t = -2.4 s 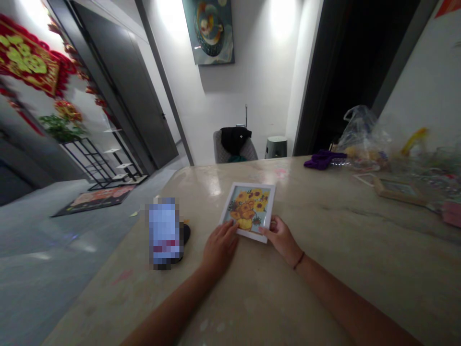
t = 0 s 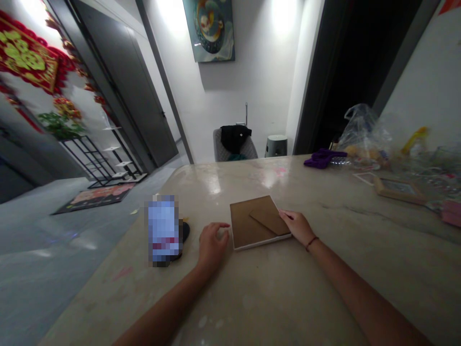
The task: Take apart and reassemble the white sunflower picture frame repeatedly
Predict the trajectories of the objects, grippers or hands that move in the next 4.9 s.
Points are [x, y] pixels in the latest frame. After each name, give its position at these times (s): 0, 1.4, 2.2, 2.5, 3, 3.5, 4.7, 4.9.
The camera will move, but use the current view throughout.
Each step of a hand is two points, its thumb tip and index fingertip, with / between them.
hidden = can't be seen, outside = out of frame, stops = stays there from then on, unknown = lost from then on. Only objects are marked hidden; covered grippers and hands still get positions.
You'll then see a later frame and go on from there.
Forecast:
white picture frame: [259, 224] [249, 230] [251, 229] [254, 227] [257, 230] [257, 233] [276, 228] [280, 226]
sunflower picture sheet: hidden hidden hidden hidden hidden [272, 221] [281, 225] [283, 224]
brown backing board with stand: [258, 221] [249, 227] [250, 226] [254, 224] [256, 226] [247, 230] [241, 227] [241, 227]
left hand: [226, 232]/[229, 227] [226, 223]/[223, 218] [231, 229]/[226, 216] [234, 233]/[232, 221] [233, 227]/[230, 224] [229, 226]/[221, 220] stops
right hand: [279, 213]/[275, 210] [260, 228]/[260, 216] [261, 225]/[262, 215] [262, 224]/[264, 215] [277, 219]/[276, 220] [267, 224]/[275, 218] [291, 217]/[290, 215] [295, 216]/[293, 214]

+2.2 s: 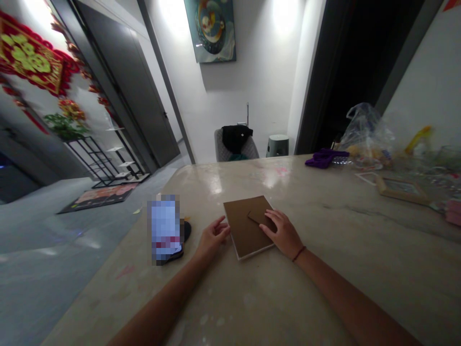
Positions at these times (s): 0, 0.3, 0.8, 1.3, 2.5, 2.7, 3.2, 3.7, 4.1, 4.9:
white picture frame: [252, 229] [255, 227] [258, 230] [258, 233] [277, 227] [281, 226] [255, 239] [254, 244] [252, 237] [241, 233]
sunflower picture sheet: hidden hidden hidden [273, 220] [282, 225] [284, 224] [271, 249] [256, 254] [250, 238] [241, 233]
brown backing board with stand: [251, 226] [255, 224] [257, 226] [248, 229] [243, 227] [242, 226] [243, 225] [246, 224] [283, 211] [301, 218]
left hand: [232, 228]/[227, 216] [235, 232]/[233, 221] [234, 227]/[232, 224] [230, 226]/[223, 220] [225, 224]/[221, 219] [225, 224]/[220, 219] [224, 222]/[220, 219] [226, 222]/[221, 215] [226, 230]/[225, 218] [213, 230]/[217, 217]
right hand: [262, 224]/[263, 215] [263, 223]/[265, 215] [278, 219]/[277, 220] [268, 223]/[276, 218] [293, 217]/[291, 215] [296, 216]/[294, 214] [276, 225]/[276, 220] [271, 218]/[270, 223] [304, 208]/[300, 210] [327, 213]/[325, 213]

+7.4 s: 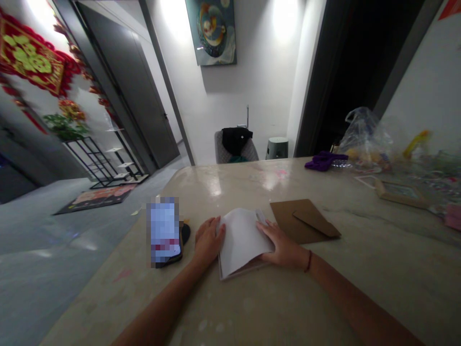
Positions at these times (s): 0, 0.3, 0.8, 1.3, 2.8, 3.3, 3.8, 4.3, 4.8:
white picture frame: [246, 244] [247, 245] [249, 246] [251, 229] stops
sunflower picture sheet: [243, 239] [245, 236] [248, 225] [250, 213] [243, 203] [247, 205] [259, 192] [243, 210] [241, 211]
left hand: [222, 226]/[219, 218] [218, 222]/[219, 219] [224, 222]/[230, 242] [230, 229]/[222, 217] [227, 226]/[226, 234] [234, 232]/[233, 236] [242, 235]/[242, 231] [230, 227]/[231, 228] [220, 224]/[221, 223]
right hand: [261, 259]/[255, 225] [270, 235]/[255, 222] [271, 231]/[258, 216] [277, 221]/[285, 198] [268, 218]/[266, 217] [258, 233]/[249, 226] [270, 215]/[269, 213] [263, 220]/[261, 211] [269, 217]/[269, 221]

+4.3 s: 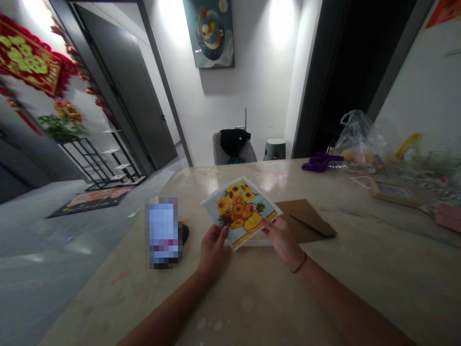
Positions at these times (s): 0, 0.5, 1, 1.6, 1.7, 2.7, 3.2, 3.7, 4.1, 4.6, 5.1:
white picture frame: [249, 229] [249, 229] [249, 229] [251, 226] [251, 226] [251, 226] [251, 226] [255, 228] [238, 251] hidden hidden
sunflower picture sheet: [241, 210] [240, 212] [262, 202] [249, 222] [249, 222] [247, 226] [249, 226] [253, 228] hidden hidden hidden
brown backing board with stand: [301, 220] [301, 220] [301, 220] [301, 220] [301, 220] [301, 220] [294, 212] [291, 193] [255, 227] [249, 224] [252, 226]
left hand: [228, 227]/[229, 229] [219, 225]/[220, 224] [217, 233]/[216, 224] [224, 241]/[223, 228] [224, 241]/[223, 228] [226, 238]/[224, 228] [225, 238]/[225, 228] [228, 241]/[229, 229] [228, 232]/[234, 237] [229, 231]/[232, 241] [226, 229]/[231, 233]
right hand: [261, 220]/[259, 212] [266, 217]/[267, 221] [283, 208]/[282, 210] [271, 221]/[267, 225] [271, 221]/[267, 225] [261, 231]/[262, 214] [301, 211]/[300, 208] [296, 201]/[292, 193] [260, 225]/[256, 219] [268, 220]/[273, 206] [273, 218]/[273, 208]

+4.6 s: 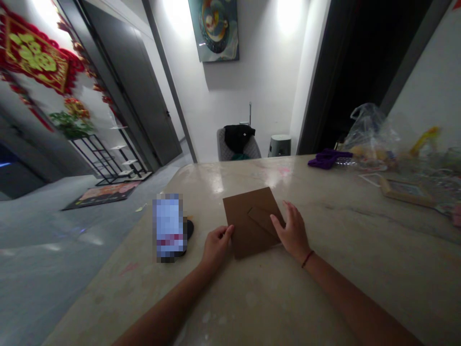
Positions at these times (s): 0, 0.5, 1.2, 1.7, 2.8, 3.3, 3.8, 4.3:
brown backing board with stand: [254, 221] [259, 224] [261, 224] [261, 226] [260, 228] [260, 229] stops
left hand: [233, 226]/[236, 236] [230, 225]/[235, 229] [231, 230]/[233, 221] [233, 230]/[233, 221] [235, 232]/[233, 222] [236, 233]/[234, 223] [238, 233]/[239, 222] [249, 241]/[241, 222]
right hand: [272, 217]/[278, 203] [277, 215]/[277, 205] [277, 213]/[276, 207] [277, 214]/[276, 207] [266, 223]/[268, 207] [265, 236]/[266, 210] [269, 228]/[269, 215] [272, 244]/[269, 215]

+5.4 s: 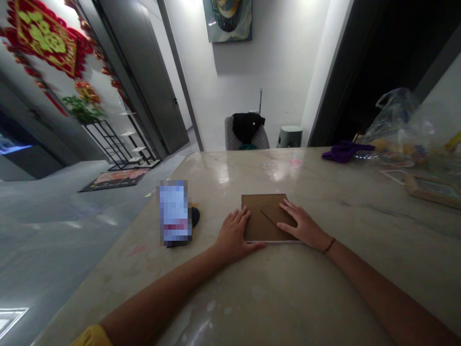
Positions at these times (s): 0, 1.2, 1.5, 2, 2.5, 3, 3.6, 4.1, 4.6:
white picture frame: [268, 219] [259, 198] [260, 197] [260, 197] [276, 197] [264, 195] [260, 199] stops
brown backing board with stand: [268, 217] [259, 196] [260, 195] [260, 195] [276, 194] [252, 215] hidden hidden hidden
left hand: [264, 247]/[251, 213] [241, 215]/[239, 203] [235, 210]/[233, 192] [234, 210]/[229, 195] [254, 227]/[259, 218] [244, 213]/[234, 195] [246, 217]/[235, 203] [242, 216]/[238, 201] [233, 203]/[228, 215]
right hand: [279, 222]/[280, 204] [279, 214]/[277, 201] [291, 206]/[291, 187] [295, 205]/[298, 192] [285, 203]/[298, 190] [281, 215]/[270, 202] [279, 217]/[283, 200] [281, 214]/[282, 204] [300, 196]/[299, 203]

